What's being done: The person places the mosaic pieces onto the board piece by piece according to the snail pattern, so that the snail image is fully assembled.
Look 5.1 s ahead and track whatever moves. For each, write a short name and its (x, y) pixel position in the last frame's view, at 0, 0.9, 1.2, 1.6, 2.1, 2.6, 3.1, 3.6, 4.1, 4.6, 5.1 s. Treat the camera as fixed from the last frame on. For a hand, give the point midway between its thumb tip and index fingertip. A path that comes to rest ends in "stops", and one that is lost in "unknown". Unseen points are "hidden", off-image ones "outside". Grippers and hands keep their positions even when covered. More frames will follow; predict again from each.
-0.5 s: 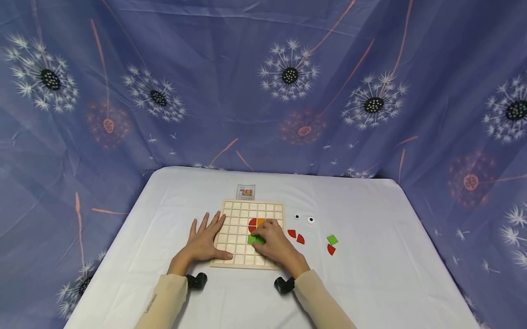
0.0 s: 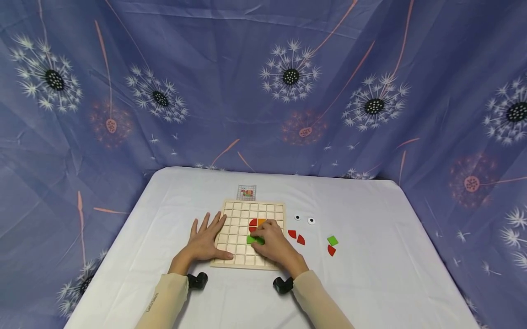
red quarter-circle tile: (332, 250) (332, 250) (332, 250) (332, 250) (332, 250) (332, 249) (327, 248) (309, 240) (286, 234) (261, 235) (244, 237)
right hand: (250, 243) (287, 236) (306, 239) (322, 246) (329, 248) (334, 253) (329, 251) (309, 245) (285, 238) (259, 238) (243, 240)

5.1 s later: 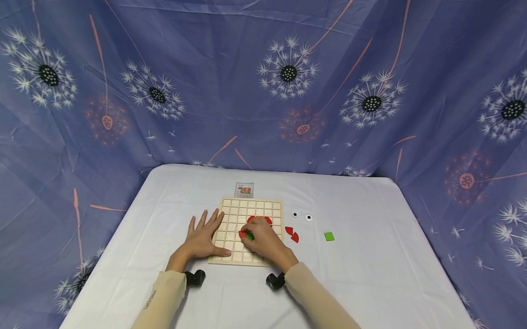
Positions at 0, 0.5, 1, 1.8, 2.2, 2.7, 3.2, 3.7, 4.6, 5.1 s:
green square tile: (329, 237) (329, 237) (329, 237) (329, 237) (329, 237) (329, 237) (327, 235) (304, 227) (270, 224) (255, 225)
right hand: (241, 237) (238, 238) (238, 238) (264, 235) (311, 229) (333, 232) (328, 238) (303, 230) (269, 228) (252, 228)

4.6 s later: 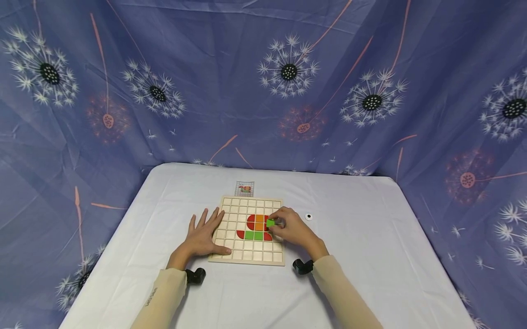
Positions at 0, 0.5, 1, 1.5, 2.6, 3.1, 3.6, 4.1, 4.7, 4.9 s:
green square tile: (270, 223) (255, 223) (244, 225) stops
red quarter-circle tile: (289, 229) (289, 229) (289, 229) (289, 229) (289, 229) (291, 224) (292, 225) (294, 224) (283, 217) (274, 214)
right hand: (269, 226) (252, 226) (241, 228) (237, 228) (289, 222) (288, 227) (293, 228) (292, 228) (280, 221) (271, 218)

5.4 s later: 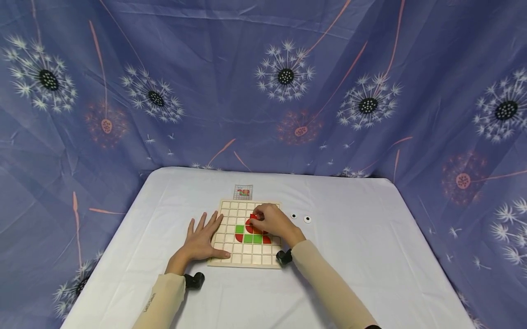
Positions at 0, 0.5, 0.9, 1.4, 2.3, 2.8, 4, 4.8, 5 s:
red quarter-circle tile: (254, 217) (243, 218) stops
red quarter-circle tile: (295, 239) (295, 239) (295, 239) (295, 239) (295, 239) (296, 238) (297, 236) (287, 230) (277, 226)
right hand: (251, 221) (240, 222) (238, 223) (240, 220) (295, 228) (298, 241) (296, 238) (285, 234) (275, 230)

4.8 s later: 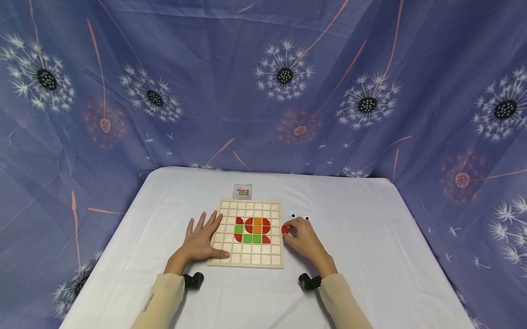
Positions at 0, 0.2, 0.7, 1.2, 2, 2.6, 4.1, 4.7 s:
red quarter-circle tile: (286, 229) (276, 225) (256, 220) (240, 219) (234, 219) stops
right hand: (284, 234) (274, 230) (253, 223) (235, 225) (229, 220) (228, 222) (308, 219) (303, 216)

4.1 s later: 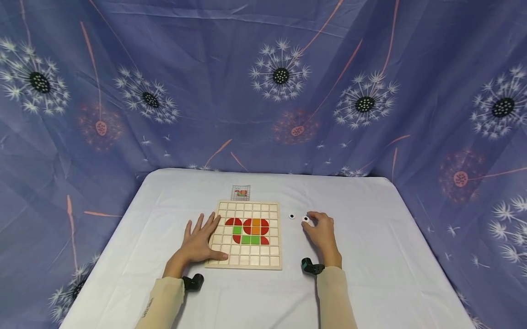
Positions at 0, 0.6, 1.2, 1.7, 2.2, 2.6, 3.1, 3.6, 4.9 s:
round eye tile: (306, 218) (301, 214) (275, 209) (253, 209) (237, 211) stops
right hand: (306, 220) (301, 217) (273, 212) (251, 211) (235, 214) (236, 214) (236, 215) (246, 208) (292, 218)

